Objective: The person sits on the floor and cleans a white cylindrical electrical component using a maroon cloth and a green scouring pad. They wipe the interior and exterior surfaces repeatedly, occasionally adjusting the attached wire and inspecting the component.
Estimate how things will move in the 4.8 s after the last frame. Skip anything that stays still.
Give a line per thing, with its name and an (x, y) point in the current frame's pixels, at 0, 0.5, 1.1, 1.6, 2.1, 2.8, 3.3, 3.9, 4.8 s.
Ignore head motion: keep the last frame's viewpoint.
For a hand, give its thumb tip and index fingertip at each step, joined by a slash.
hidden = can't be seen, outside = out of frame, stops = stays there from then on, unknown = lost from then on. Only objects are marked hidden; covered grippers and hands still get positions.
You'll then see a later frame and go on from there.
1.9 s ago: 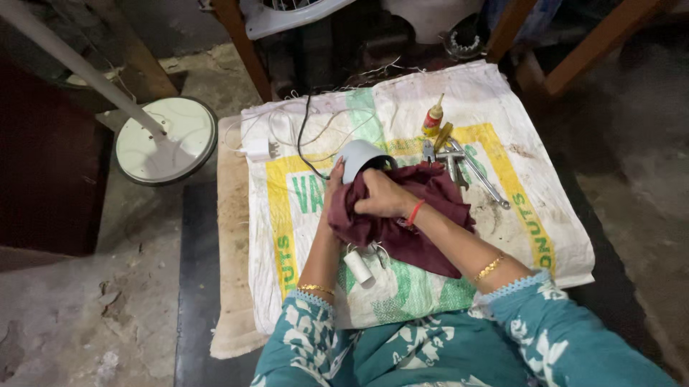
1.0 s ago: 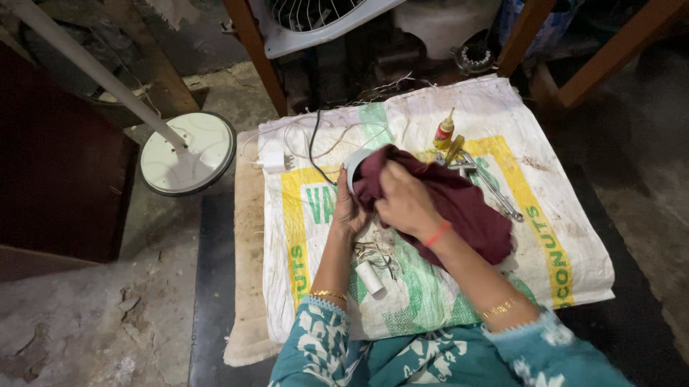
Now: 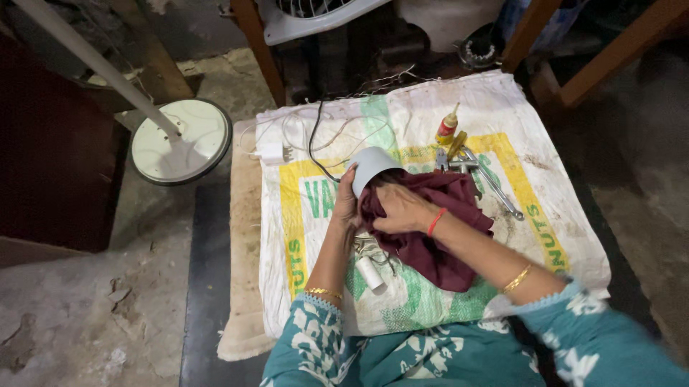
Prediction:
white cylindrical motor cover with cord: (374, 170) (374, 173) (373, 174) (373, 168) (374, 170) (383, 176) (387, 188) (385, 183) (389, 181)
maroon cloth: (436, 224) (435, 229) (437, 221) (407, 233) (433, 225) (485, 197) (468, 212) (467, 210) (477, 225)
left hand: (348, 169)/(361, 161) (350, 169)/(366, 161) (344, 166)/(357, 156) (348, 173)/(363, 165) (359, 172)/(367, 165) (390, 194)/(373, 155) (396, 208)/(384, 167) (398, 202)/(388, 160) (375, 188)/(377, 179)
right hand: (372, 221)/(370, 194) (374, 215)/(383, 196) (436, 203)/(423, 176) (367, 212)/(357, 190) (395, 221)/(398, 212) (406, 187)/(431, 185) (384, 152)/(417, 165) (387, 193)/(409, 175) (414, 177)/(422, 177)

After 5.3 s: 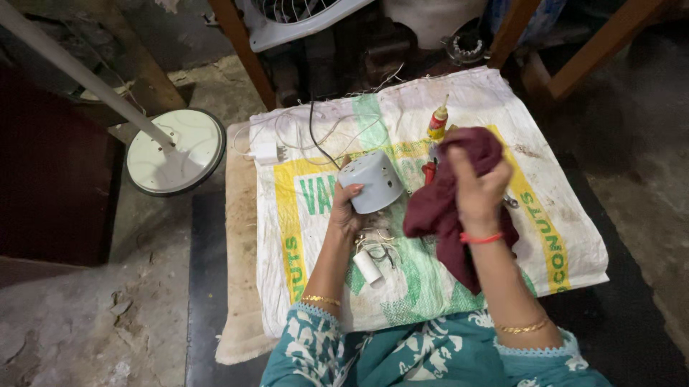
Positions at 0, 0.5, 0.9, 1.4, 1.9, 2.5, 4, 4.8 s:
white cylindrical motor cover with cord: (371, 182) (359, 194) (365, 198) (369, 192) (371, 190) (366, 185) (373, 192) (373, 196)
maroon cloth: (454, 202) (448, 207) (445, 221) (506, 198) (496, 191) stops
green scouring pad: hidden hidden hidden (451, 216) (450, 206) (369, 198) (381, 189) (383, 183)
left hand: (358, 189)/(350, 159) (356, 196)/(361, 173) (347, 195)/(362, 185) (347, 193)/(359, 181) (346, 184)/(349, 160) (347, 182)/(349, 161) (350, 180)/(356, 162) (353, 182)/(355, 162)
right hand: (454, 154)/(455, 148) (369, 165)/(387, 169) (386, 158)/(400, 170) (490, 152)/(511, 146) (443, 208)/(461, 195) (379, 210)/(361, 197) (371, 197)/(377, 166) (369, 195)/(377, 168)

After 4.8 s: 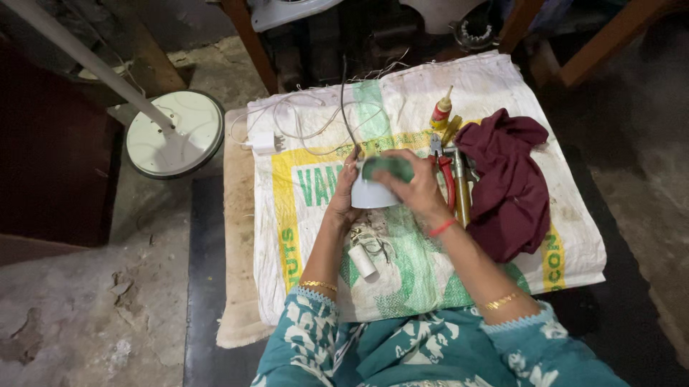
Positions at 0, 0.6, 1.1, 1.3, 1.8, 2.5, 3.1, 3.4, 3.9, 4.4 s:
green scouring pad: (386, 170) (368, 193) (399, 185) (367, 197) (411, 184) (422, 164) (370, 192) (377, 191) (365, 198) (369, 193)
left hand: (355, 168)/(358, 147) (354, 169)/(359, 149) (343, 168)/(359, 151) (355, 174)/(359, 152) (345, 161)/(384, 164) (342, 185)/(368, 157) (353, 188)/(365, 158) (366, 188)/(364, 160) (355, 186)/(371, 160) (360, 191)/(364, 161)
right hand: (372, 183)/(381, 155) (359, 205)/(382, 157) (388, 201)/(383, 155) (360, 210)/(384, 159) (408, 195)/(402, 157) (415, 158)/(417, 147) (374, 177)/(381, 172) (377, 180)/(386, 174) (352, 217)/(381, 170) (359, 207)/(387, 160)

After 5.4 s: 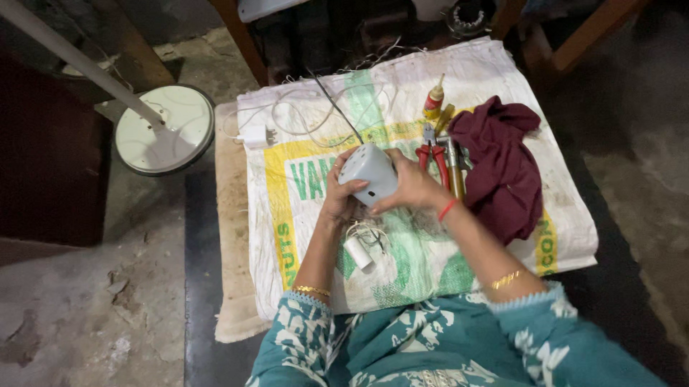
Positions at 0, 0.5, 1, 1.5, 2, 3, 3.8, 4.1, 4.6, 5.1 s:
white cylindrical motor cover with cord: (368, 174) (362, 168) (366, 175) (368, 163) (364, 165) (371, 172) (385, 174) (398, 181) (385, 182) (391, 177)
green scouring pad: (356, 190) (354, 192) (357, 192) (360, 193) hidden hidden hidden hidden (377, 176) (432, 168)
left hand: (363, 184)/(357, 149) (356, 175)/(360, 151) (346, 172)/(358, 151) (362, 168)/(359, 153) (360, 171)/(356, 150) (363, 175)/(363, 144) (375, 192)/(363, 140) (403, 212)/(377, 142) (398, 201)/(382, 149) (397, 206)/(381, 152)
right hand: (371, 212)/(383, 151) (356, 205)/(369, 160) (367, 211)/(373, 138) (355, 209)/(378, 163) (380, 147)/(381, 137) (381, 139)/(381, 146) (399, 135)/(386, 153) (417, 137)/(400, 151) (382, 183)/(373, 163) (439, 167)/(419, 152)

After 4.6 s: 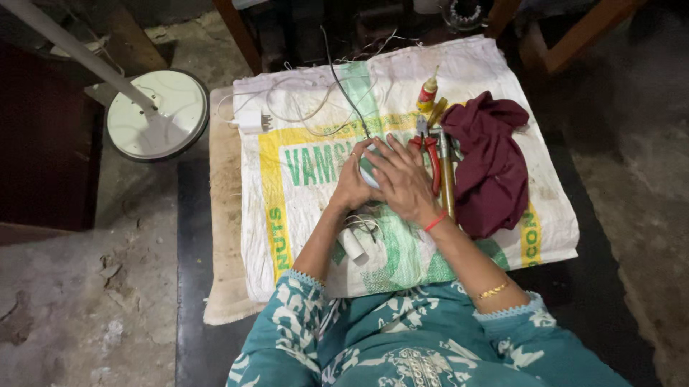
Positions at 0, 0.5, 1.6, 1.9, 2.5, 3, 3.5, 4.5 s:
white cylindrical motor cover with cord: (377, 171) (383, 166) (379, 165) (380, 166) (378, 162) (342, 128) stops
maroon cloth: (489, 162) (489, 162) (489, 162) (489, 162) (489, 162) (487, 154) (508, 163) (520, 148)
green scouring pad: (369, 164) (411, 157) (374, 165) (372, 167) (425, 176) (448, 173) stops
red-handled pliers: (426, 151) (426, 151) (426, 151) (426, 151) (426, 151) (426, 151) (427, 130) (405, 176)
left hand: (389, 190)/(375, 138) (388, 195)/(374, 141) (390, 196)/(372, 141) (389, 194)/(373, 142) (385, 189)/(368, 135) (360, 155)/(324, 105) (418, 146)/(419, 120) (429, 131)/(425, 128)
right hand: (373, 172)/(365, 151) (429, 157)/(410, 142) (386, 180)/(375, 172) (387, 182)/(374, 173) (431, 164)/(424, 147) (471, 155)/(502, 115) (516, 135)/(534, 116) (470, 142)/(473, 120)

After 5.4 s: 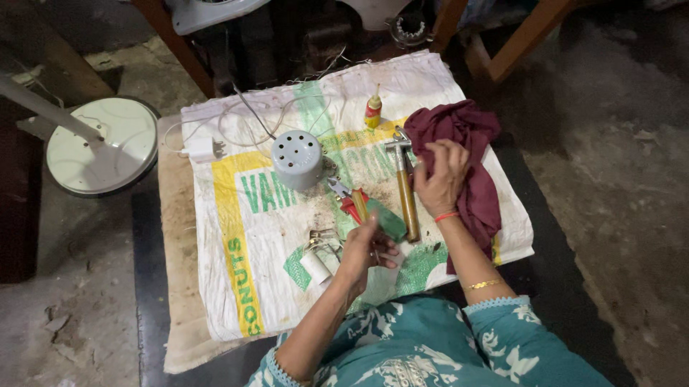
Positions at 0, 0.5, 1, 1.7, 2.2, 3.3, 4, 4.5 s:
maroon cloth: (463, 167) (463, 167) (463, 167) (466, 165) (472, 167) (470, 163) (453, 167) (395, 190)
green scouring pad: (388, 219) (388, 219) (388, 219) (384, 203) (388, 212) hidden (392, 203) hidden
red-handled pliers: (353, 205) (353, 205) (353, 205) (355, 198) (358, 201) (363, 187) (343, 215) (343, 215)
left hand: (371, 218)/(385, 238) (174, 320)/(179, 322) (177, 346)/(158, 345) (430, 236)/(402, 196) (426, 247)/(407, 209) (415, 217)/(409, 180) (328, 185)/(280, 133) (326, 180)/(297, 143)
right hand: (423, 157)/(431, 145) (420, 159)/(426, 146) (422, 159)/(426, 145) (465, 159)/(472, 140) (432, 159)/(428, 147) (420, 138)/(428, 125) (446, 129)/(462, 113) (307, 187)/(292, 162)

